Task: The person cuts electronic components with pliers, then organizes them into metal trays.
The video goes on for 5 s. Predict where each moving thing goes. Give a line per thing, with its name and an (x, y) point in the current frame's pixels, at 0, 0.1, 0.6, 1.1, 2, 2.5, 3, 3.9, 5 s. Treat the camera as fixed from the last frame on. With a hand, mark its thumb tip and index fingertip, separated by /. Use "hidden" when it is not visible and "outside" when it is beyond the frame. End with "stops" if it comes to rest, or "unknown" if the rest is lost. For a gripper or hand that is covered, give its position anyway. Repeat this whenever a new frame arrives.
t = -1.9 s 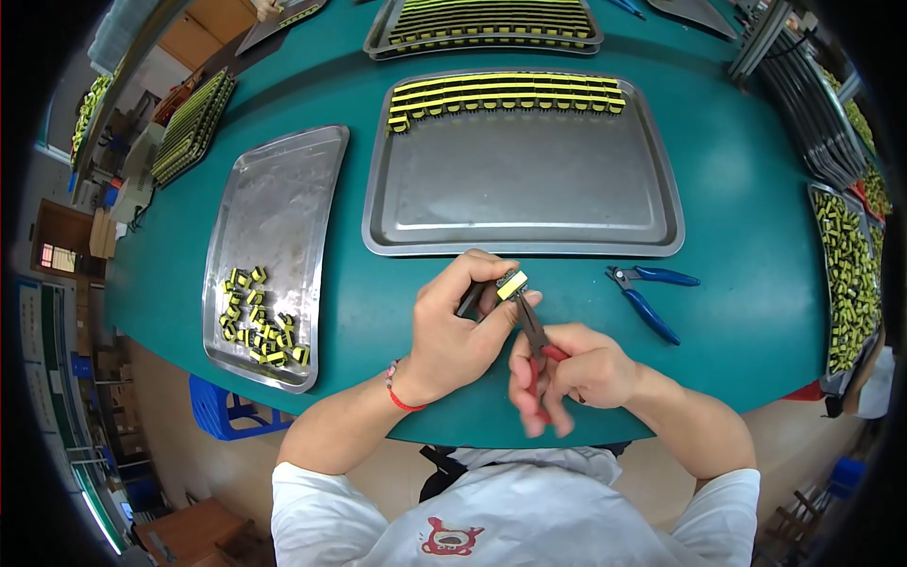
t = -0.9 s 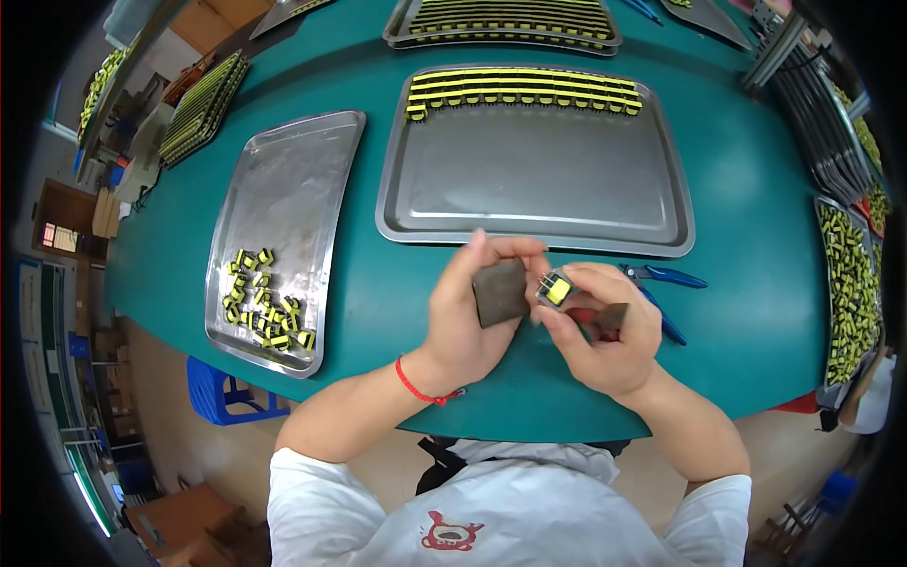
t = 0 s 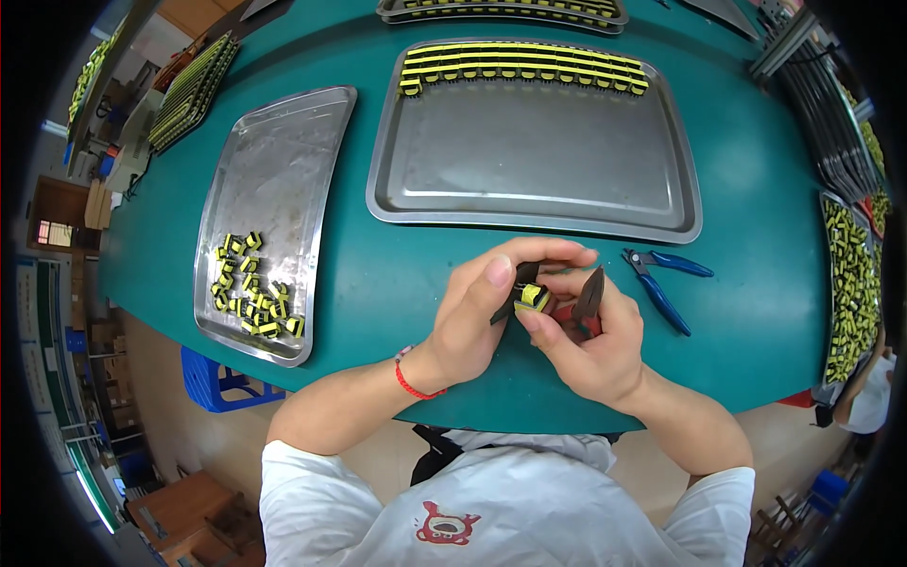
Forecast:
red-handled needle-nose pliers: (584, 309) (577, 309) hidden hidden (569, 307) (649, 258) (595, 299) (592, 293) (605, 362)
small flat gray metal block: (513, 289) (512, 289) hidden hidden (509, 290) (494, 259) (500, 298) hidden (504, 285)
yellow and black transformer component: (533, 298) (527, 297) (504, 284) (499, 259) (524, 278) (505, 275) (495, 295) (528, 286) (568, 298)
left hand: (490, 255)/(577, 250) (499, 257)/(576, 255) (472, 234)/(523, 230) (462, 214)/(511, 208) (510, 225)/(561, 227) (547, 267)/(532, 194) (547, 280)/(531, 192) (553, 303)/(556, 208) (552, 277)/(571, 277)
right hand: (529, 322)/(543, 282) (525, 321)/(537, 283) (479, 303)/(495, 275) (493, 282)/(481, 234) (542, 295)/(539, 270) (595, 246)/(599, 220) (540, 315)/(539, 273) (536, 313)/(537, 276) (543, 323)/(585, 310)

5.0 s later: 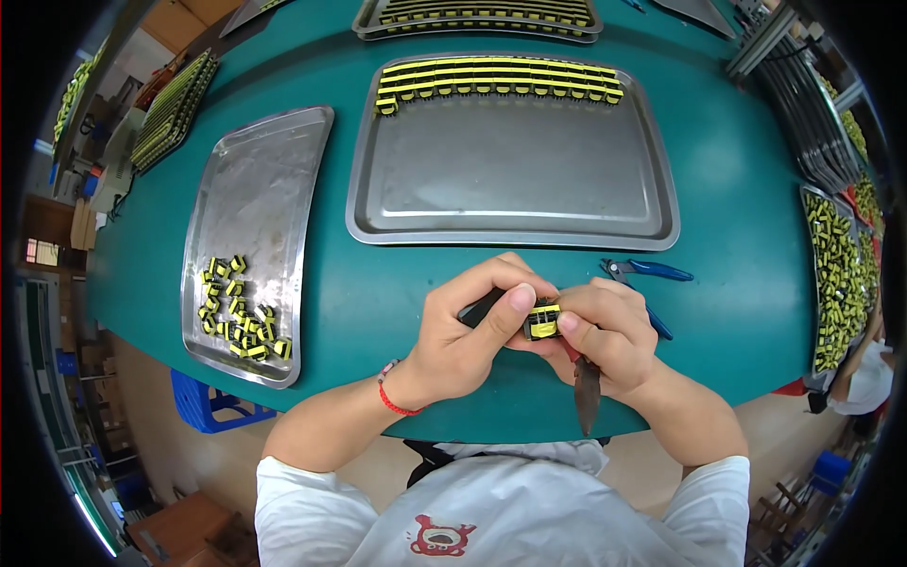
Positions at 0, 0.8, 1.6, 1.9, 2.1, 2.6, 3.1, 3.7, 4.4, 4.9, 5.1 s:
red-handled needle-nose pliers: (585, 376) (613, 201) (433, 109) (425, 93) (426, 91) (458, 81) (540, 321) (506, 352) (507, 350) (507, 335) (555, 259)
small flat gray metal block: (482, 308) (429, 280) (450, 284) (457, 286) (463, 287) (459, 251) hidden hidden hidden (337, 346) (404, 264)
yellow and black transformer component: (543, 320) (537, 203) (415, 129) (404, 108) stops
yellow and black transformer component: hidden hidden hidden hidden hidden hidden hidden hidden (345, 338) (359, 316) (427, 204)
left hand: (528, 298)/(548, 296) (459, 254)/(483, 261) (478, 264)/(488, 274) (496, 273)/(485, 290) (502, 274)/(495, 289) (504, 239)/(497, 237) (290, 147)/(326, 185) (247, 252)/(246, 256) (279, 310)/(257, 270) (362, 340)/(354, 308) (393, 202)/(428, 193)
right hand: (523, 341)/(563, 327) (555, 212)/(563, 186) (433, 137)/(445, 112) (424, 114)/(440, 95) (425, 109)/(436, 91) (448, 107)/(466, 96) (506, 322)/(510, 323) (495, 346)/(483, 351) (493, 347)/(483, 350) (491, 337)/(478, 334) (553, 277)/(543, 239)

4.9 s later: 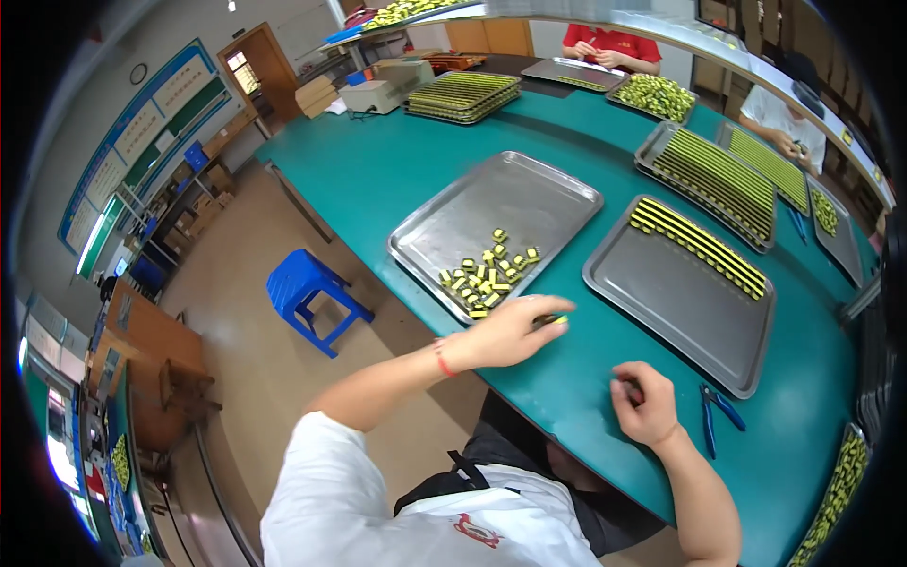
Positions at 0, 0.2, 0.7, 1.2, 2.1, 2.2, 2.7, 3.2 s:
red-handled needle-nose pliers: (632, 391) (684, 363) (656, 390) (650, 396) (642, 400) (645, 398) (644, 400) (672, 394)
small flat gray metal block: (543, 322) (626, 303) (643, 333) (633, 353) (632, 345) (632, 341) (630, 347) (639, 359)
yellow and black transformer component: (558, 320) (650, 285) (661, 341) (649, 363) (648, 358) (646, 353) (644, 360) (651, 365)
left hand: (565, 328)/(570, 310) (648, 268)/(660, 277) (665, 349)/(671, 325) (646, 362)/(671, 340) (649, 360)/(671, 339) (648, 359)/(667, 337) (652, 367)/(667, 342) (664, 374)/(667, 358)
right hand: (619, 389)/(619, 377) (676, 374)/(684, 348) (646, 421)/(639, 392) (641, 428)/(631, 403) (634, 430)/(623, 411) (639, 429)/(626, 405) (637, 429)/(624, 415) (649, 381)/(679, 359)

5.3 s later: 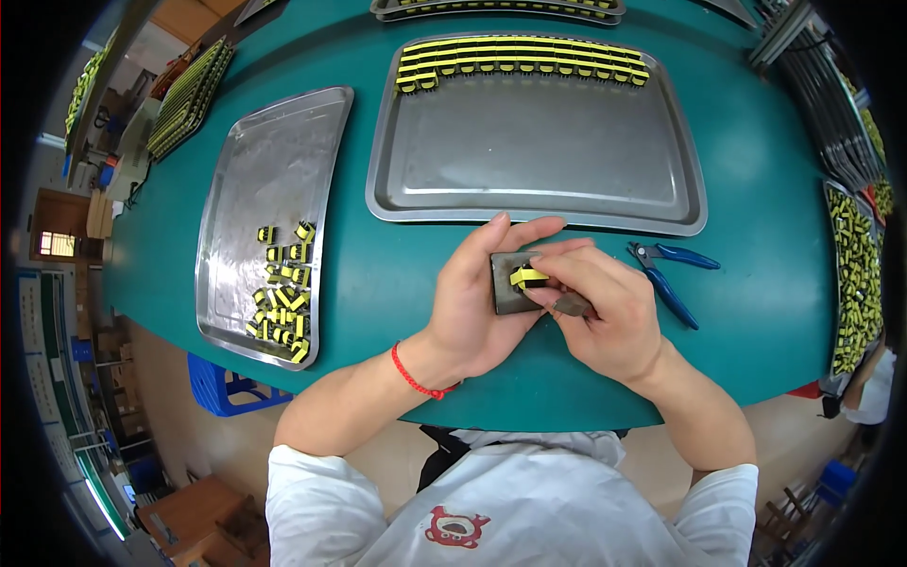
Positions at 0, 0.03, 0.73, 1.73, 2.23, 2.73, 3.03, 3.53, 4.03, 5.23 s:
red-handled needle-nose pliers: (574, 303) (573, 302) (617, 280) (564, 303) (639, 264) (587, 322) (587, 306) (584, 305) (590, 299) (600, 307)
small flat gray metal block: (512, 285) (511, 285) (512, 278) (515, 296) (503, 277) (490, 311) (493, 315) (511, 315) (527, 315) hidden
yellow and black transformer component: (527, 276) (526, 277) (514, 276) (527, 280) (517, 290) (502, 305) (503, 305) hidden hidden (546, 301)
left hand: (495, 212)/(568, 223) (496, 212)/(566, 223) (529, 255)/(543, 216) (506, 229)/(550, 232) (533, 251)/(541, 216) (531, 291)/(538, 228) (525, 289)/(540, 222) (547, 320)/(578, 231) (559, 327)/(574, 241) (483, 233)/(517, 225)
right hand: (547, 289)/(545, 259) (548, 290)/(546, 259) (579, 268)/(566, 241) (564, 292)/(536, 263) (592, 254)/(585, 216) (533, 347)/(532, 291) (532, 344)/(525, 288) (533, 326)/(531, 289) (543, 320)/(537, 291) (541, 328)/(552, 292)

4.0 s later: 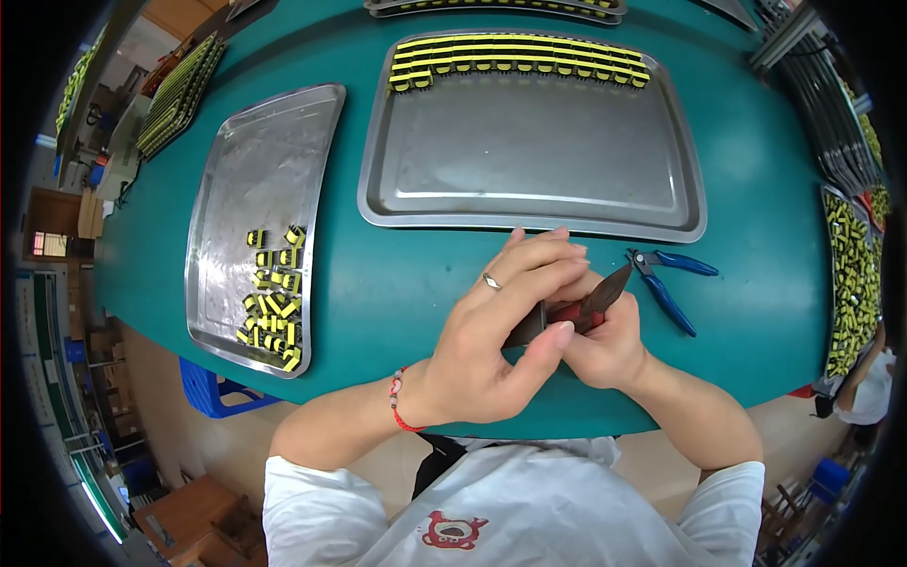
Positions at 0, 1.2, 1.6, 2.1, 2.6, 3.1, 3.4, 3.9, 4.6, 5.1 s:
red-handled needle-nose pliers: (590, 308) (599, 316) (620, 380) (617, 364) (656, 200) (466, 65) (455, 61) (632, 227) (521, 270) (553, 235)
small flat gray metal block: (526, 326) hidden (498, 299) (494, 298) (513, 253) (534, 241) (533, 236) (460, 185) (445, 190) (435, 193)
yellow and black transformer component: hidden (546, 312) (567, 317) (571, 314) (575, 182) (451, 84) (442, 80) stops
yellow and black transformer component: (255, 238) (255, 238) (255, 238) (255, 238) (255, 238) (255, 238) (255, 238) (255, 238) (333, 198) (442, 156)
left hand: (558, 337)/(575, 251) (482, 243)/(516, 232) (550, 296)/(566, 290) (552, 298)/(564, 282) (542, 247)/(541, 218) (554, 234)/(551, 210) (552, 229)/(549, 206) (478, 164)/(489, 168) (268, 223)/(253, 221) (425, 133)/(453, 134)
right hand: (541, 328)/(535, 299) (539, 337)/(551, 301) (547, 335)/(581, 314) (557, 330)/(589, 307) (589, 204)/(606, 163) (468, 90)/(483, 77) (460, 84)/(470, 65) (579, 225)/(578, 213) (541, 301)/(511, 286) (550, 277)/(523, 250)

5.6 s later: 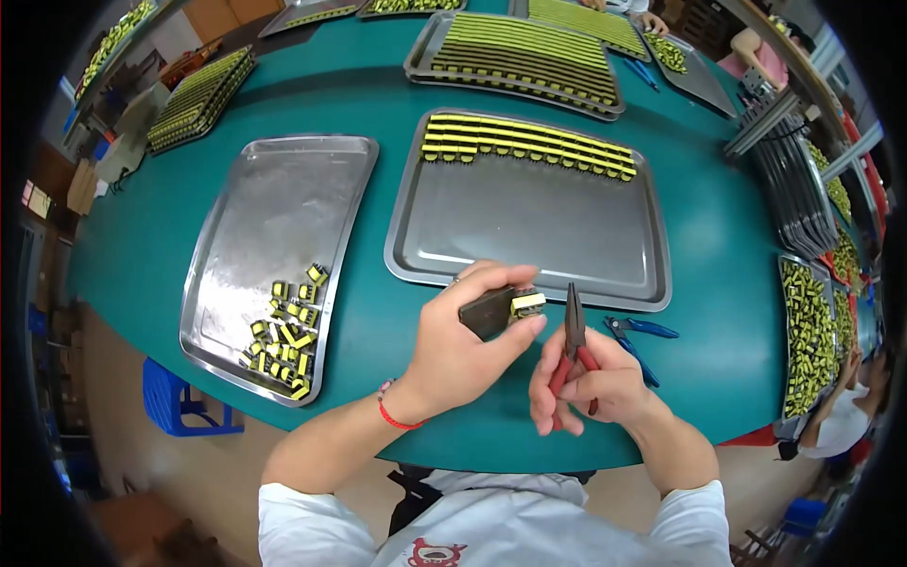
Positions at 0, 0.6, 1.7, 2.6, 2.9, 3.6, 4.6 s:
red-handled needle-nose pliers: (574, 347) (543, 377) (542, 372) (537, 378) (535, 378) (579, 356) (586, 382)
small flat gray metal block: (486, 312) (479, 325) (494, 342) (485, 333) (484, 338) (501, 344) (506, 336)
yellow and black transformer component: (527, 303) (522, 311) (525, 319) (522, 315) (523, 319) (534, 330) (556, 345)
left hand: (536, 323)/(528, 275) (519, 326)/(517, 298) (508, 324)/(535, 294) (522, 323)/(533, 295) (523, 325)/(536, 297) (544, 343)/(542, 328) (484, 295)/(543, 305)
right hand: (571, 396)/(548, 367) (550, 423)/(520, 407) (552, 409)/(526, 397) (549, 412)/(514, 403) (552, 413)/(517, 408) (537, 352)/(560, 326) (548, 358)/(568, 325)

